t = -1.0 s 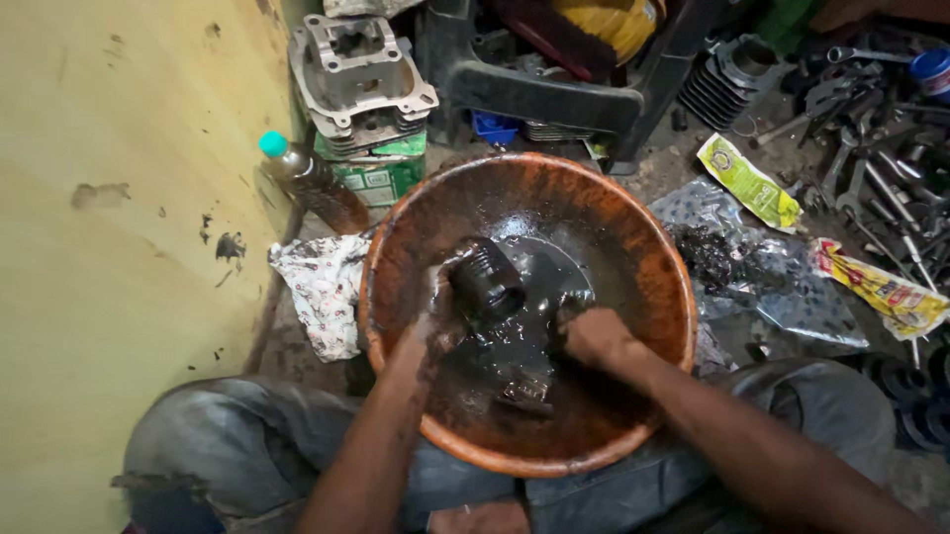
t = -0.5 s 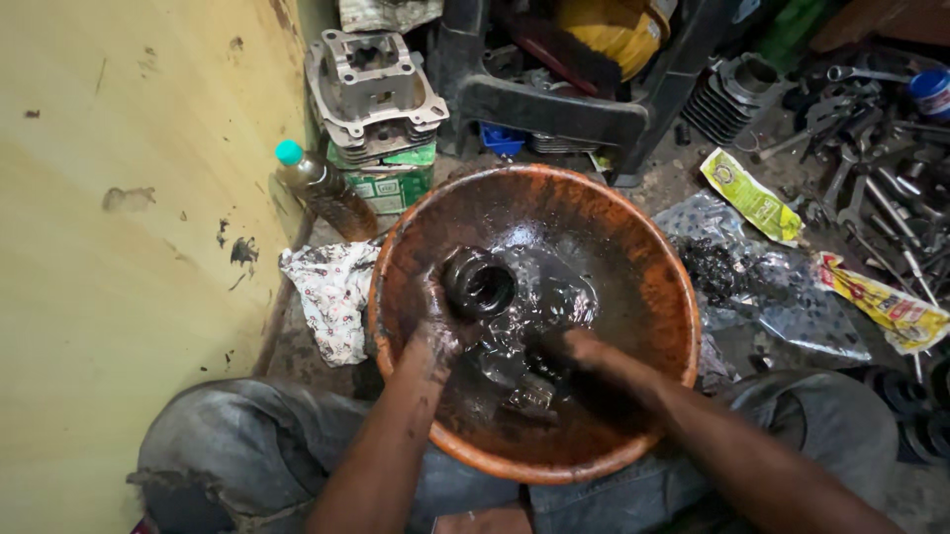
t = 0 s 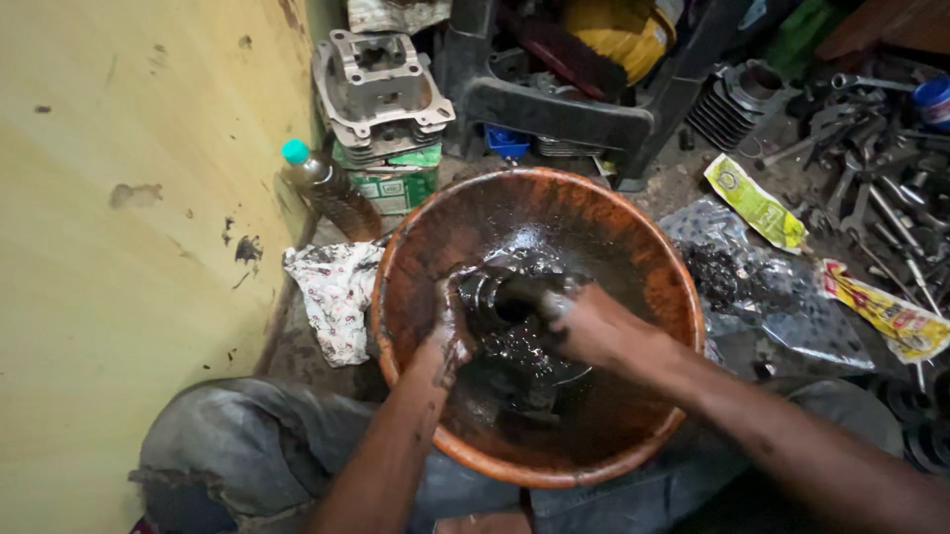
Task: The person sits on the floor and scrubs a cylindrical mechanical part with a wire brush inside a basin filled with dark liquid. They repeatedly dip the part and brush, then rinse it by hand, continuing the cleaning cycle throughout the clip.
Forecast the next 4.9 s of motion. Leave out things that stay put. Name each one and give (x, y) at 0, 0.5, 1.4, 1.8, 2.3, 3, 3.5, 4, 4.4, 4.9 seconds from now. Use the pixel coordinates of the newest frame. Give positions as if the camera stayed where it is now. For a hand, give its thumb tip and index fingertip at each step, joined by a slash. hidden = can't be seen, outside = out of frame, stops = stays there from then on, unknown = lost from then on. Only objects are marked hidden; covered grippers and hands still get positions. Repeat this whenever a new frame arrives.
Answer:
black ribbed cylindrical part: (494, 300) (505, 305) (496, 301) (473, 281) (480, 287) (498, 302) (503, 288) (508, 310) (507, 284) (508, 293)
left hand: (471, 264)/(502, 271) (481, 269)/(510, 280) (473, 263)/(489, 262) (455, 260)/(472, 258) (463, 260)/(485, 259) (479, 262)/(502, 264) (494, 263)/(499, 260) (487, 254)/(493, 253) (483, 260)/(502, 270) (488, 257)/(503, 256)
right hand: (551, 330)/(511, 291) (571, 290)/(525, 290) (501, 361)/(502, 349) (577, 324)/(563, 294) (582, 338)/(586, 339) (557, 326)/(525, 302) (562, 316)/(558, 312) (554, 355)/(540, 342) (526, 317)/(523, 285) (542, 369)/(537, 345)

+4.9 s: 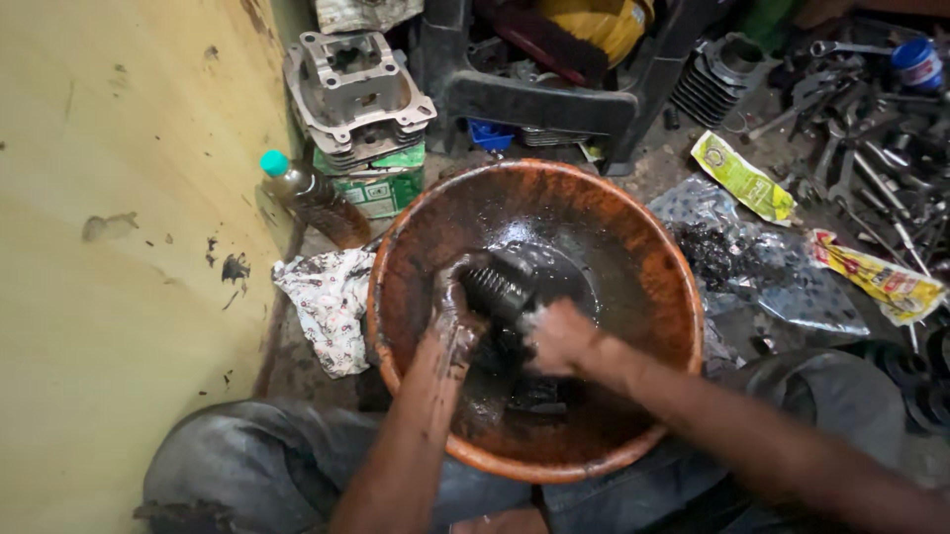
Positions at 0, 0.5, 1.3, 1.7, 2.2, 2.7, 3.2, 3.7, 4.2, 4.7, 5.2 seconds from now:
black ribbed cylindrical part: (497, 291) (504, 282) (498, 284) (495, 277) (500, 288) (505, 290) (505, 290) (512, 294) (470, 281) stops
left hand: (475, 257)/(490, 254) (470, 253)/(491, 255) (464, 247)/(491, 248) (459, 250)/(482, 249) (466, 252)/(486, 249) (481, 248)/(497, 253) (482, 251)/(502, 252) (488, 256)/(489, 252) (434, 250)/(458, 245) (451, 244)/(474, 240) (461, 245)/(480, 240)
right hand: (537, 363)/(531, 340) (548, 338)/(540, 328) (536, 347)/(533, 333) (513, 330)/(507, 316) (510, 363)/(510, 333) (538, 349)/(529, 315) (534, 321)/(530, 325) (539, 318)/(523, 325) (558, 296)/(528, 288) (580, 325)/(584, 315) (566, 317)/(561, 298)

